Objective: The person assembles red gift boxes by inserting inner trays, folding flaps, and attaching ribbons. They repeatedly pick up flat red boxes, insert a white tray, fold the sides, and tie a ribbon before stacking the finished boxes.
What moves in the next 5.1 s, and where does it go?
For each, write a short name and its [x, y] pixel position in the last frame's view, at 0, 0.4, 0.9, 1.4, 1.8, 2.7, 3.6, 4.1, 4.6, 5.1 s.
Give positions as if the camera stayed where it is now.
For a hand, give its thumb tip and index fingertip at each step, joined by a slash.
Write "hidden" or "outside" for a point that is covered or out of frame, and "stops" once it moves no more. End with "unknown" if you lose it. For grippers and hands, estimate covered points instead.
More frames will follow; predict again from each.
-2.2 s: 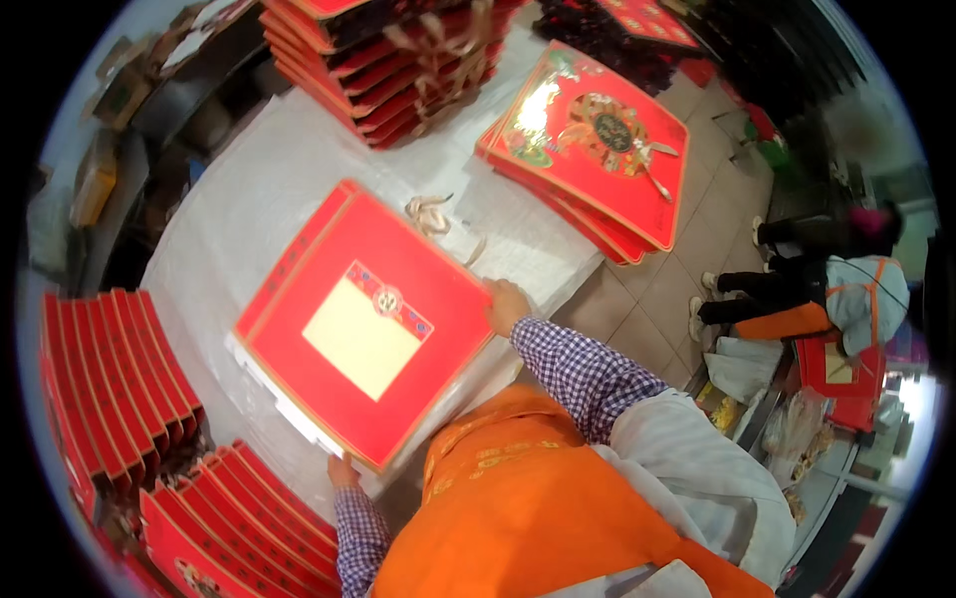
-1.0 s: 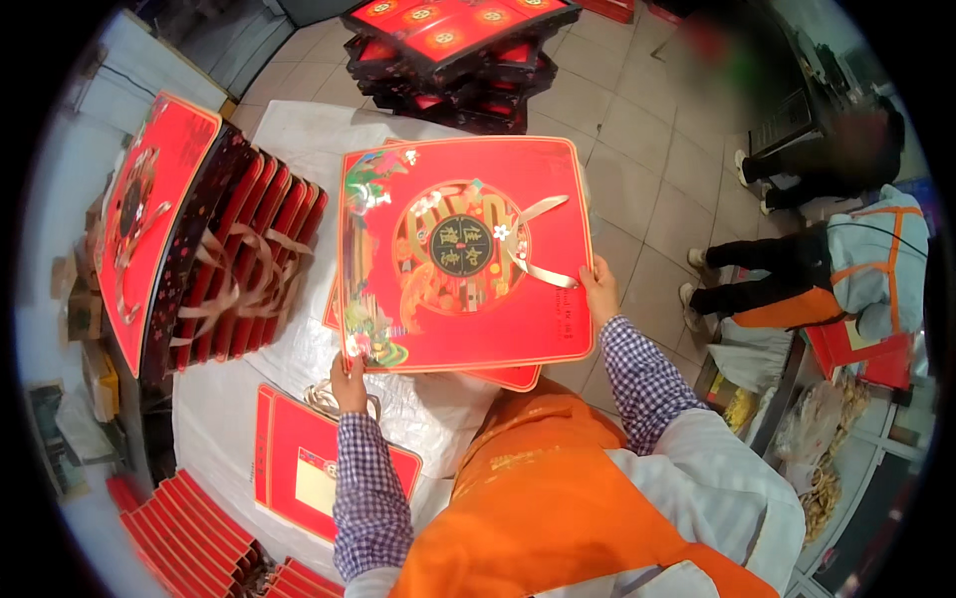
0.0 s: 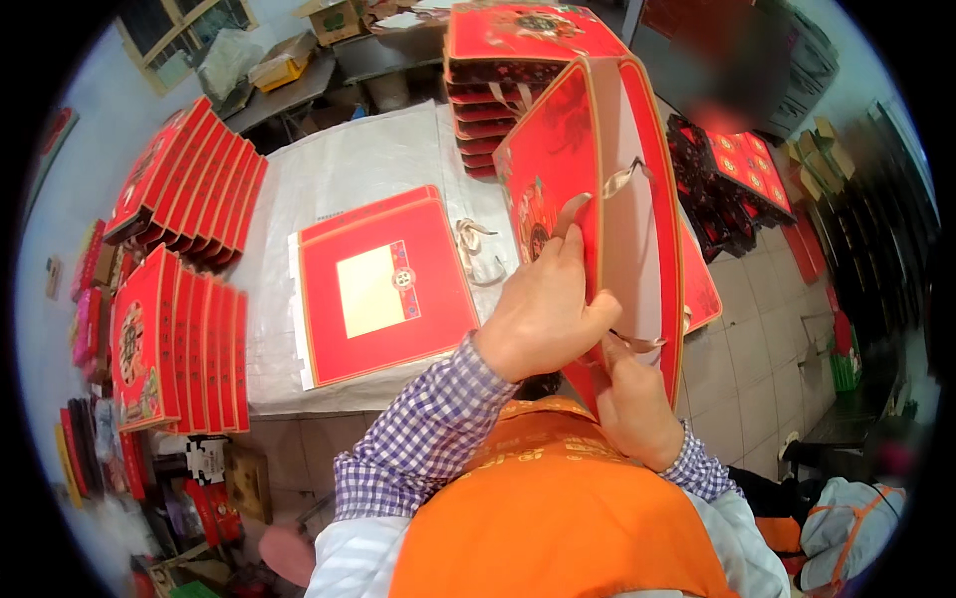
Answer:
red gift box sleeve with ribbon handles: [590, 224] [511, 209] [601, 212] [639, 197] [684, 179] [453, 264] [436, 264] [436, 264] [436, 264] [457, 266]
black tray of small red boxes: [750, 170] [750, 170] [750, 170] [750, 170] [750, 170] [750, 170] [746, 155] [746, 195] [678, 313] [657, 453]
left hand: [597, 286]/[575, 233] [474, 258]/[460, 262] [542, 191]/[540, 181] [648, 196]/[638, 179] [711, 247]/[713, 188] [518, 302]/[501, 278] [686, 202]/[671, 204] [665, 238]/[653, 229] [549, 373]/[537, 347] [510, 392]/[498, 366]
right hand: [600, 371]/[591, 323] [529, 371]/[518, 320] [674, 243]/[664, 223] [712, 235]/[700, 189] [695, 293]/[673, 283] [715, 248]/[715, 244] [775, 222]/[769, 227] [720, 314]/[718, 311] [671, 399]/[661, 393] [662, 528]/[657, 511]

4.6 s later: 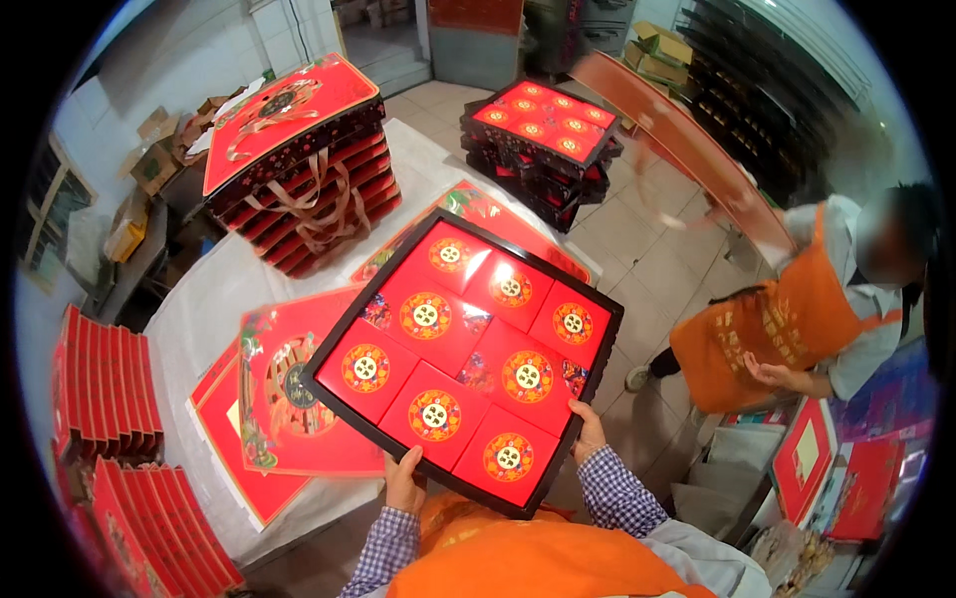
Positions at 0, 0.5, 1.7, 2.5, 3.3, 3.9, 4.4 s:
red gift box sleeve with ribbon handles: [294, 386] [316, 376] [293, 398] [287, 409] [281, 451] [278, 428] [295, 423]
black tray of small red boxes: [471, 359] [558, 482] [470, 513] [383, 524] [351, 531] [319, 534] [307, 528]
left hand: [419, 448]/[402, 426] [408, 473]/[387, 454] [323, 486]/[321, 482] [320, 512]/[320, 507] [249, 521]/[253, 529] [238, 508]/[244, 500] [248, 500]/[243, 491]
right hand: [571, 402]/[562, 396] [640, 516]/[630, 500] [577, 525]/[573, 507] [489, 535]/[503, 508] [464, 544]/[467, 526] [439, 545]/[438, 532] [415, 536]/[414, 526]

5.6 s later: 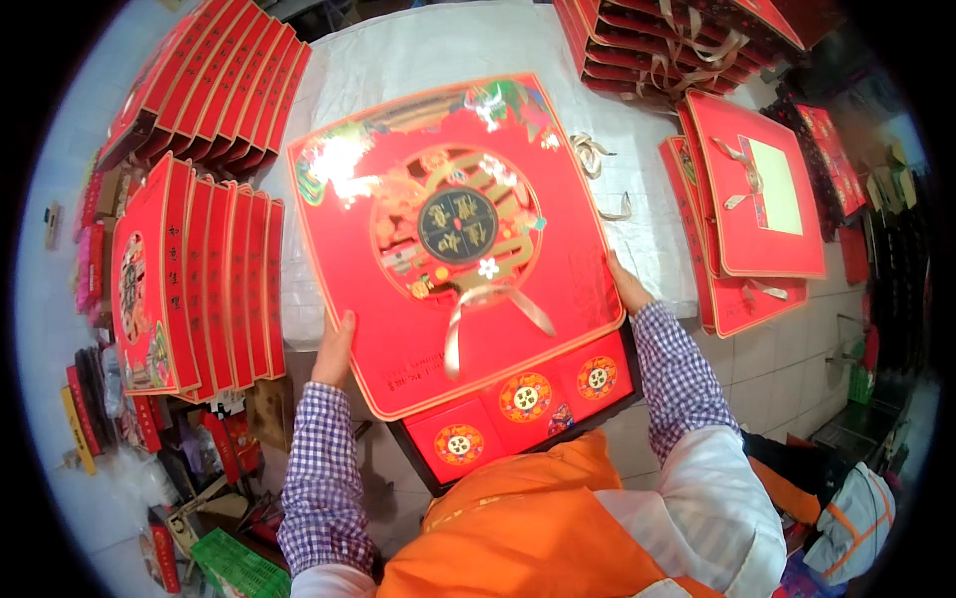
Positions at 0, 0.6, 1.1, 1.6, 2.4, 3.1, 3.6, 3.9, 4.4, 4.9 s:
red gift box sleeve with ribbon handles: [460, 239] [492, 316] [489, 271] [476, 241] [613, 378] [643, 341] [589, 290] [257, 211] [136, 277] [164, 271]
black tray of small red boxes: [515, 404] [504, 346] [484, 251] [461, 199] hidden hidden hidden hidden hidden hidden
left hand: [346, 310]/[341, 301] [384, 370]/[390, 353] [287, 319]/[334, 317] [244, 283]/[284, 243] [515, 398]/[503, 372] [524, 318]/[526, 341] [423, 353]/[435, 352] [265, 404]/[282, 385] [204, 409]/[218, 386] [211, 376]/[238, 364]
right hand: [609, 251]/[586, 265] [655, 328]/[637, 308] [767, 154]/[718, 177] [686, 240]/[677, 209] [745, 434]/[717, 398] [723, 433]/[727, 412] [742, 380]/[748, 335] [530, 109]/[507, 61] [158, 101]/[168, 94] [210, 112]/[201, 97]

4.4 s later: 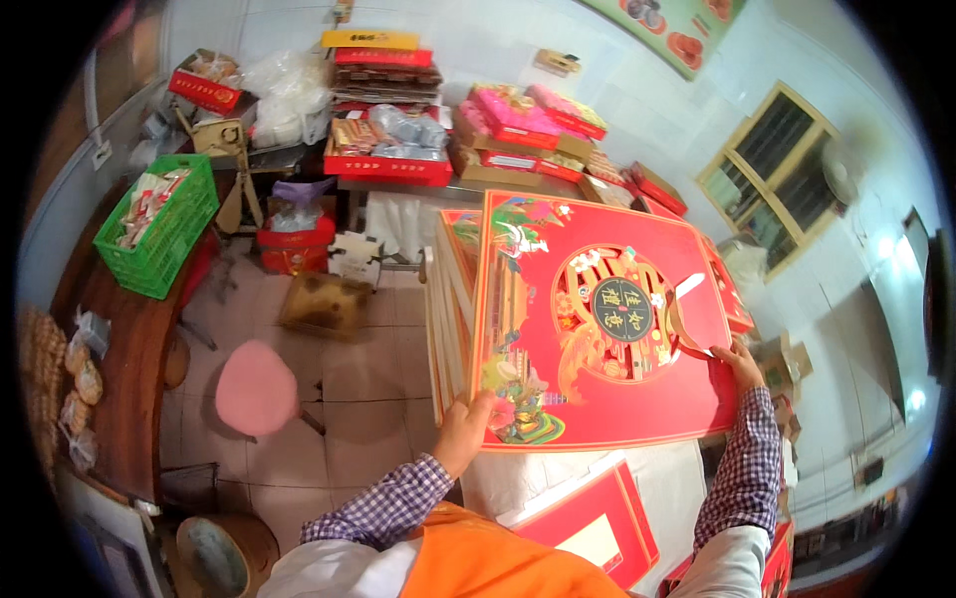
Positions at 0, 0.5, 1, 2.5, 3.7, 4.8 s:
red gift box sleeve with ribbon handles: [605, 321] [575, 313] [575, 318] [581, 312] [563, 295] [549, 294]
left hand: [490, 393]/[500, 403] [523, 410]/[510, 420] [534, 420]/[502, 394] [435, 433]/[443, 448] [460, 329]/[484, 335] [464, 331]/[454, 317]
right hand: [714, 350]/[709, 345] [669, 352]/[677, 335] [654, 383]/[631, 379] [532, 396]/[520, 392] [675, 428]/[662, 420] [698, 360]/[679, 358]

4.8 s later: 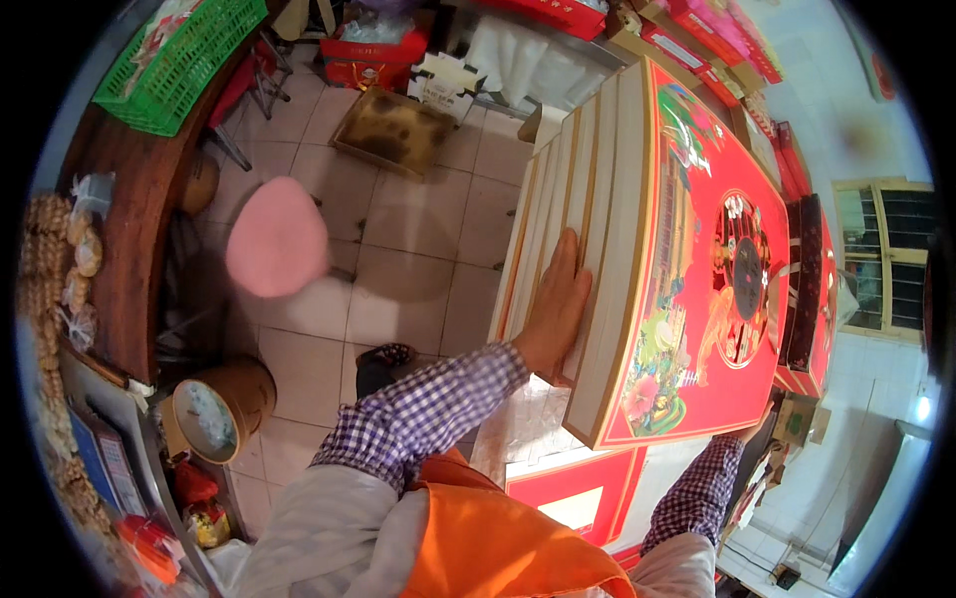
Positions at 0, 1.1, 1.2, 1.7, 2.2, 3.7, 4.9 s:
red gift box sleeve with ribbon handles: [710, 277] [755, 290] stops
flat red box sleeve with white flaps: [575, 501] [575, 501] [575, 501] [562, 511] [582, 526] [625, 571] [652, 530]
left hand: [585, 275]/[571, 234] [456, 390]/[446, 390] [461, 395]/[450, 394] [516, 407]/[511, 400] [524, 426]/[520, 420] [600, 457]/[599, 455] [587, 455]/[586, 452]
right hand: [773, 402]/[756, 380] [506, 540]/[488, 522] [486, 546]/[470, 527] [388, 571]/[383, 554] [466, 561]/[473, 562] [542, 565]/[537, 560] [521, 593]/[529, 594]

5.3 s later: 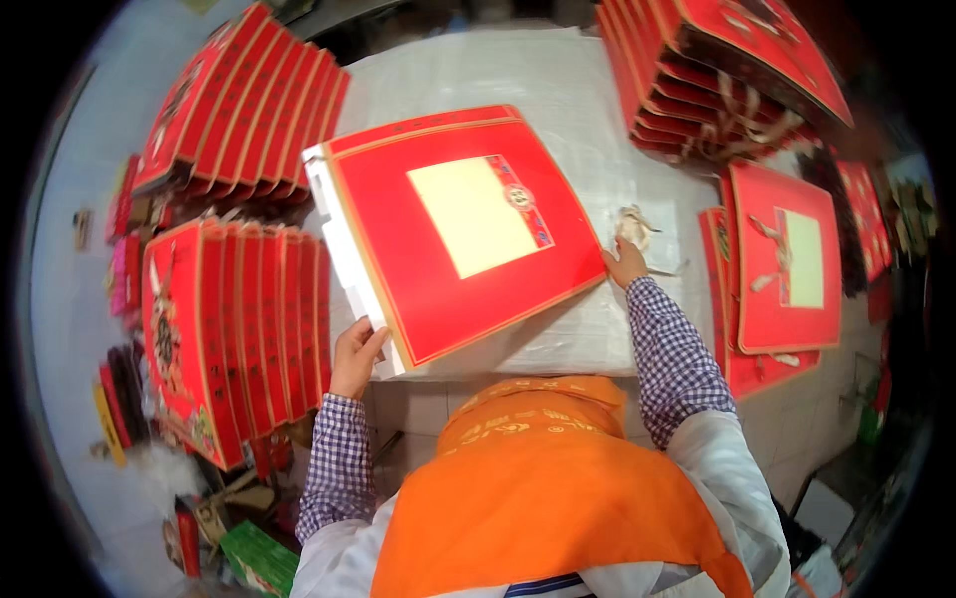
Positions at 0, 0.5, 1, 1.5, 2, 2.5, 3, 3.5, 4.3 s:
flat red box sleeve with white flaps: [460, 227] [390, 260] [435, 263] [384, 304] [349, 315] [356, 286] [399, 296] [406, 269] [440, 209]
left hand: [385, 330]/[392, 325] [315, 404]/[313, 391] [303, 415]/[303, 400] [334, 352]/[331, 351] [291, 401]/[281, 388] [251, 323]/[265, 274] [316, 301]/[273, 244] [346, 229]/[314, 199] [321, 193]/[322, 199]
right hand: [597, 251]/[612, 235] [468, 115]/[480, 58] [621, 88]/[580, 95] [464, 203]/[446, 163] [419, 239]/[422, 224] [402, 223]/[443, 189] [418, 226]/[464, 191] [432, 224]/[472, 197] [572, 149]/[580, 148]

